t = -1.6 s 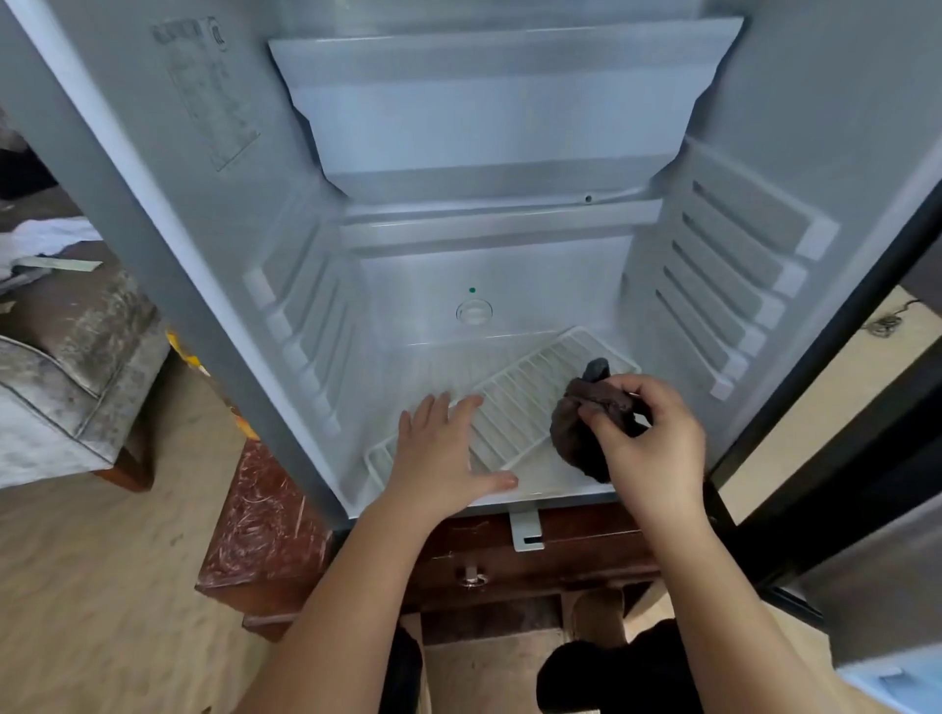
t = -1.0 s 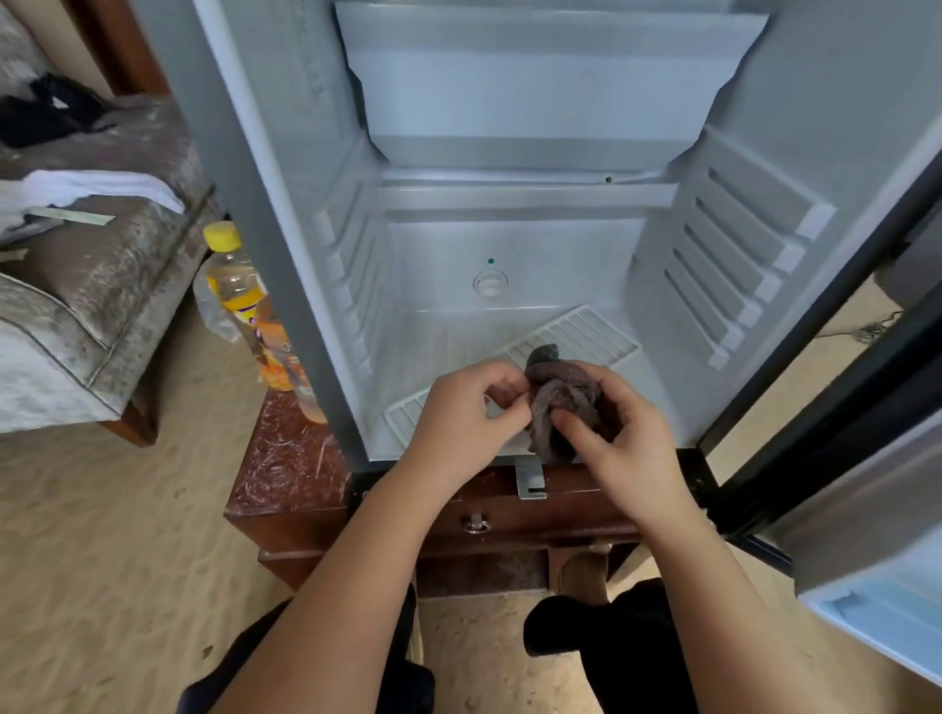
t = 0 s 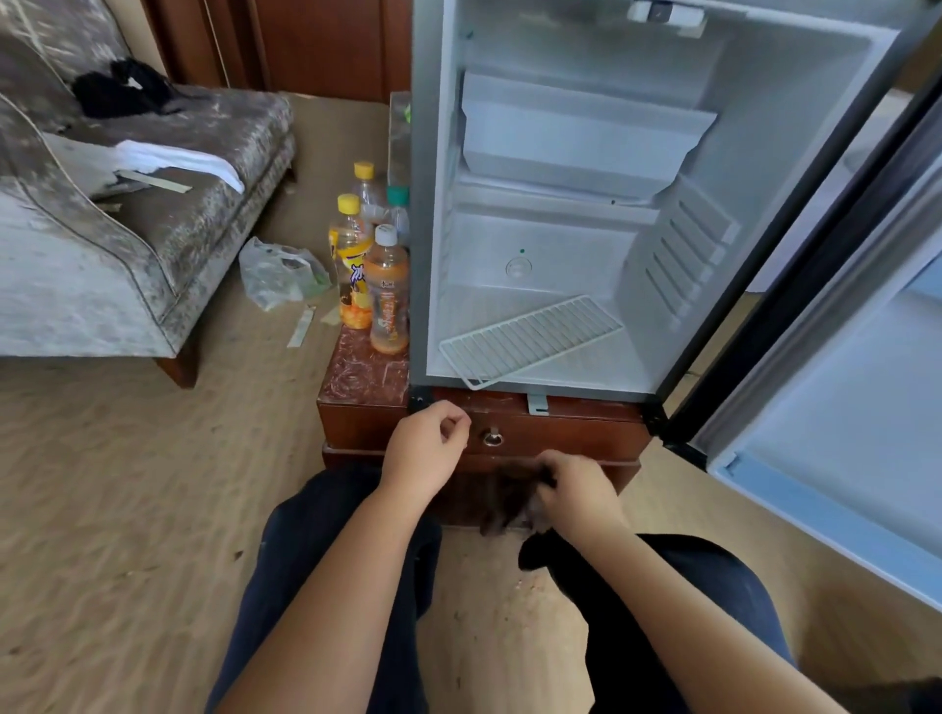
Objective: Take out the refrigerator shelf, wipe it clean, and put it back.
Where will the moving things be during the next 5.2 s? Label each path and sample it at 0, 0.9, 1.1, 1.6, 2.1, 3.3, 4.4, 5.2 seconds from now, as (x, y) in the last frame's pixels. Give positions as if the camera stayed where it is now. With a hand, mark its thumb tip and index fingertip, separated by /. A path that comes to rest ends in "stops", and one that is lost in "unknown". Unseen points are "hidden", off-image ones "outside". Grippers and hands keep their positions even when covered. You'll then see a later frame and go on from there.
dark brown cleaning cloth: (514, 498) (535, 431) (556, 384) (584, 292) (574, 286) (685, 83) (656, 91) (473, 68)
left hand: (464, 417)/(468, 422) (534, 453)/(530, 422) (534, 431)/(539, 384) (559, 305)/(559, 297) (558, 268)/(572, 254) (506, 236)/(512, 218) (507, 236)/(513, 220) (512, 166)/(521, 156)
right hand: (543, 478)/(529, 463) (563, 404)/(563, 392) (585, 353)/(583, 344) (606, 277)/(606, 257) (569, 279)/(579, 275) (701, 81)/(705, 55) (668, 79)/(671, 102) (478, 70)/(475, 75)

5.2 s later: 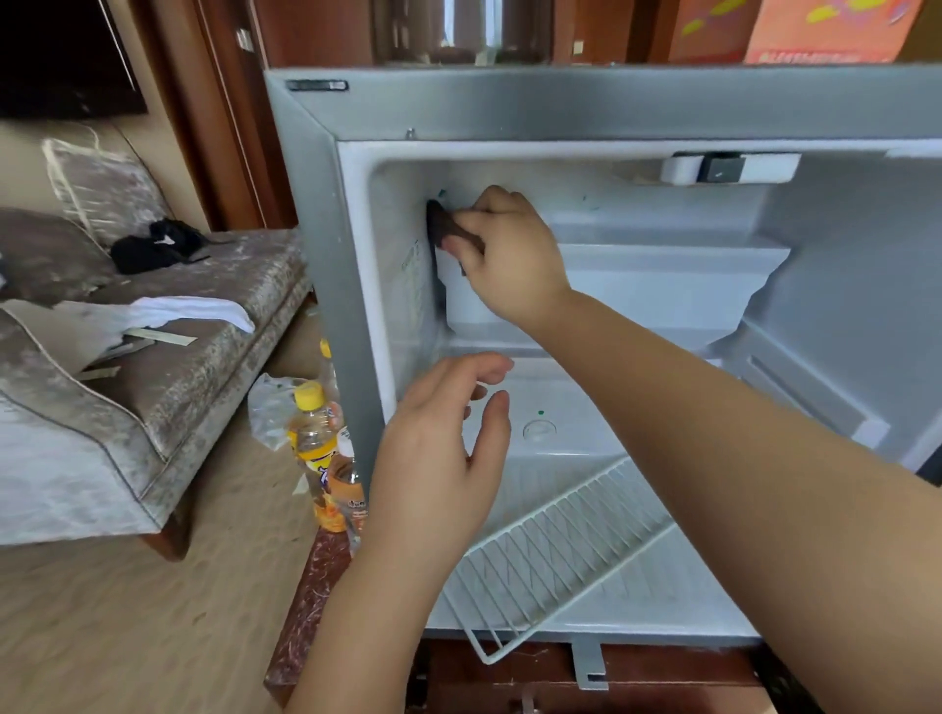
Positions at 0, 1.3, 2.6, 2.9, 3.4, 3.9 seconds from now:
dark brown cleaning cloth: (446, 230) (707, 252) (576, 195) (497, 194) (467, 199) (443, 189)
left hand: (500, 390)/(515, 366) (547, 329)/(553, 270) (509, 309)/(498, 239) (492, 366)/(490, 293) (481, 429)/(504, 397) (428, 417)/(453, 397)
right hand: (451, 233)/(451, 236) (728, 206)/(749, 186) (573, 178)/(581, 183) (500, 180)/(504, 158) (485, 187)/(459, 184) (466, 186)/(453, 179)

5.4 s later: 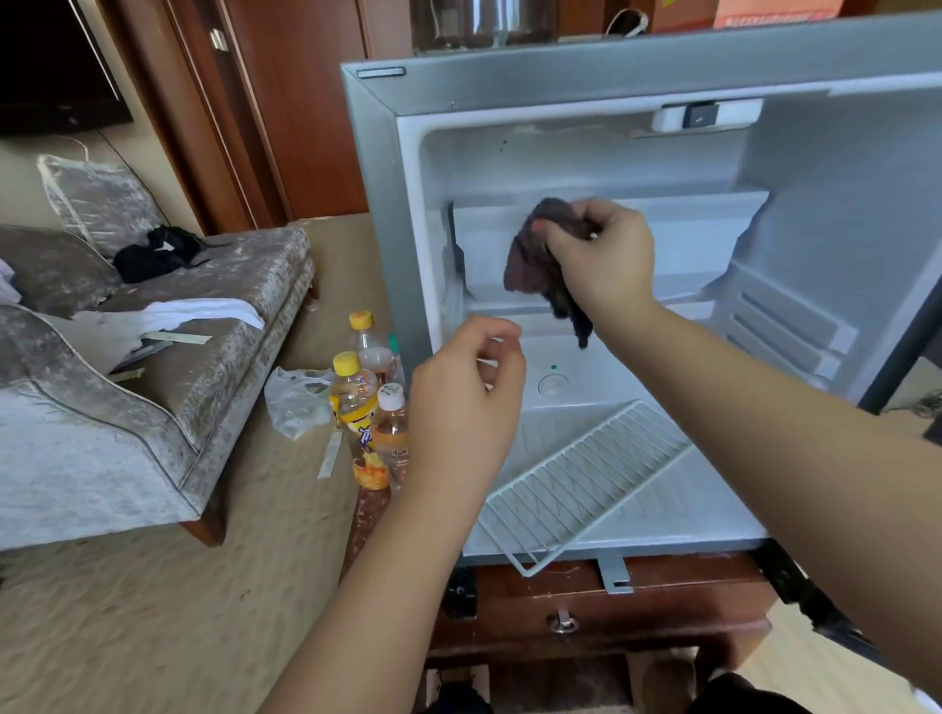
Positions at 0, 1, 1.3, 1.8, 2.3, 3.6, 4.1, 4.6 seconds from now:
dark brown cleaning cloth: (542, 261) (622, 367) (644, 210) (560, 151) (459, 154) (553, 468) (659, 452) (654, 296)
left hand: (512, 340)/(526, 330) (601, 324)/(615, 293) (408, 208)/(371, 140) (421, 195)/(344, 121) (422, 195)/(362, 139) (414, 348)/(451, 347) (615, 400)/(630, 404) (607, 270)/(605, 240)
right hand: (539, 221)/(547, 234) (620, 338)/(598, 311) (677, 142)/(692, 141) (588, 131)/(573, 151) (477, 157)/(461, 140) (581, 422)/(522, 409) (695, 358)/(684, 323) (651, 273)/(669, 258)

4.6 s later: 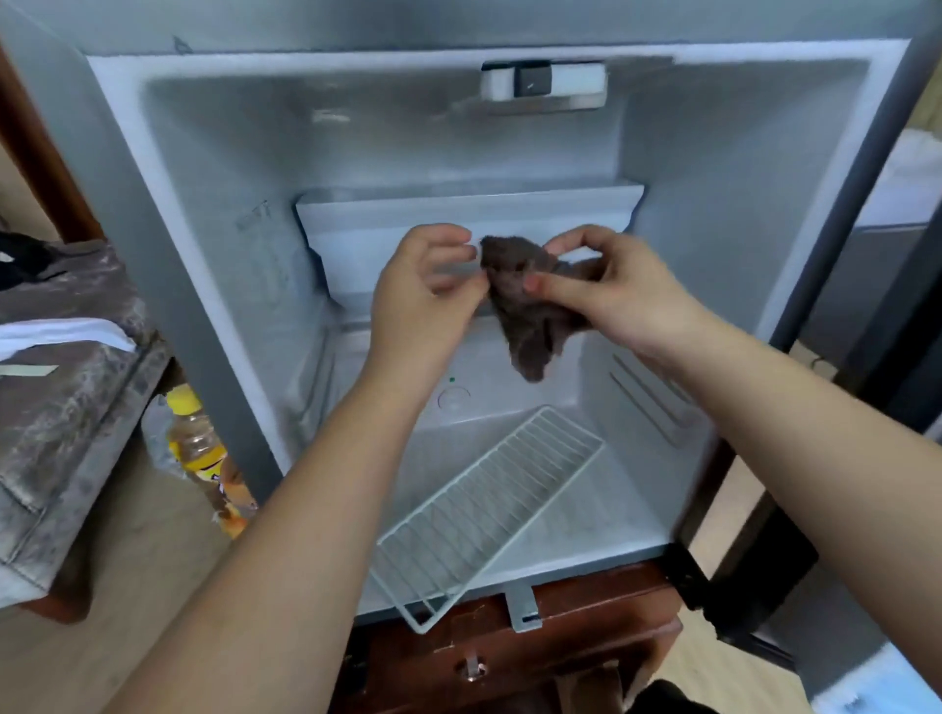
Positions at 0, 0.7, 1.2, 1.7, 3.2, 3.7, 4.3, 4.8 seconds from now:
dark brown cleaning cloth: (530, 302) (546, 134) (579, 152) (617, 149) (589, 668) (570, 568) (569, 543) (544, 471)
white wire refrigerator shelf: (487, 508) (487, 508) (487, 508) (487, 508) (501, 506) (493, 490) (499, 486) (503, 437)
left hand: (477, 274)/(470, 239) (415, 251)/(420, 203) (413, 258)/(419, 207) (430, 273)/(423, 186) (496, 666)/(473, 567) (496, 588)/(449, 487) (505, 558)/(450, 460) (492, 535)/(442, 442)
right hand: (524, 276)/(544, 258) (563, 114)/(584, 89) (610, 180)/(607, 176) (652, 157)/(643, 130) (635, 626)/(608, 620) (598, 551)/(591, 536) (602, 526)/(595, 508) (568, 483)/(566, 460)

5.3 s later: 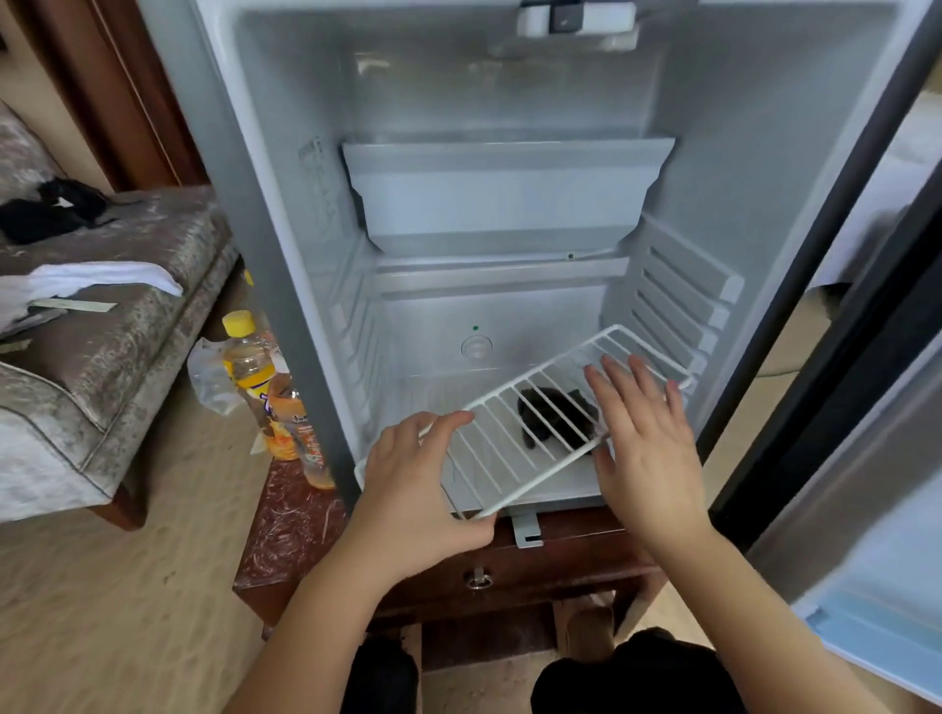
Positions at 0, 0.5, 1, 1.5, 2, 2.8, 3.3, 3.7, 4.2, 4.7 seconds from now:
white wire refrigerator shelf: (533, 420) (549, 398) (543, 382) (553, 366) (550, 361) (528, 310) (521, 319) (524, 319) (517, 316) (517, 310)
left hand: (493, 517)/(481, 407) (462, 472)/(497, 378) (450, 445)/(489, 353) (455, 430)/(491, 345) (457, 421)/(493, 338) (464, 327)/(465, 259) (520, 170)/(489, 132) (513, 118)/(465, 140) (505, 123)/(462, 129) (505, 123)/(464, 131)
right hand: (609, 437)/(595, 365) (667, 408)/(599, 355) (660, 403)/(599, 345) (672, 393)/(608, 328) (671, 396)/(607, 330) (607, 314)/(556, 261) (614, 317)/(593, 250) (618, 307)/(590, 240) (605, 303)/(585, 240) (596, 293)/(577, 234)

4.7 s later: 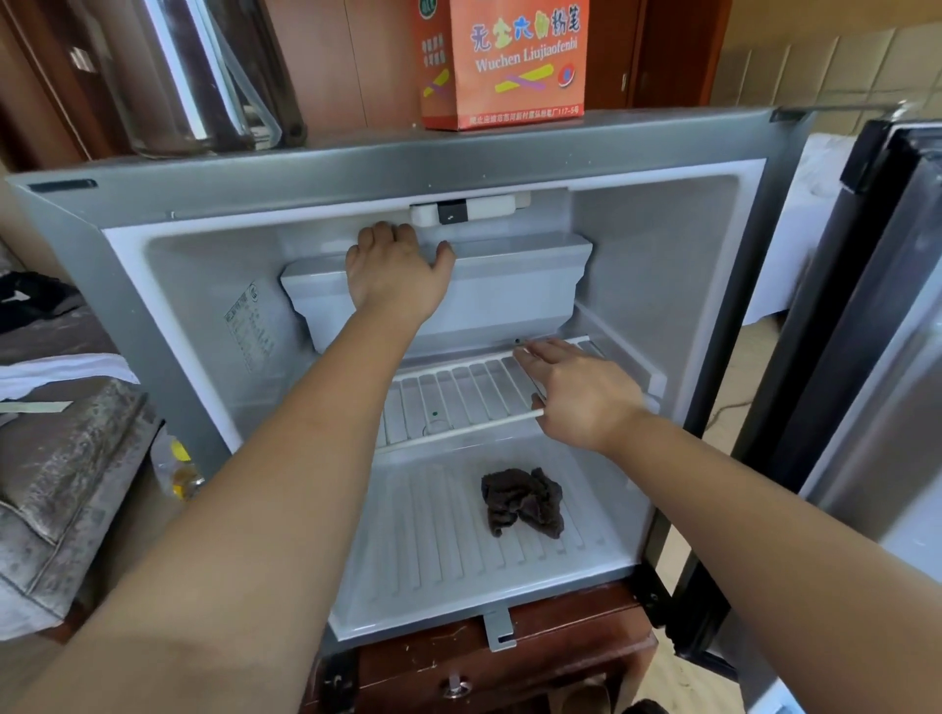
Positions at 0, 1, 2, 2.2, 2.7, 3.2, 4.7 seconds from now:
dark brown cleaning cloth: (523, 501) (523, 501) (523, 501) (523, 501) (523, 501) (520, 498) (495, 508)
left hand: (436, 240)/(401, 245) (423, 391)/(392, 409) (418, 381)/(390, 390) (417, 381)/(391, 392) (422, 428)/(403, 396) (463, 547)/(461, 501) (488, 522)/(479, 492)
right hand: (537, 390)/(514, 333) (375, 279)/(418, 248) (362, 264)/(427, 257) (364, 266)/(428, 259) (503, 412)/(500, 425) (539, 537)/(536, 512) (506, 502)/(503, 499)

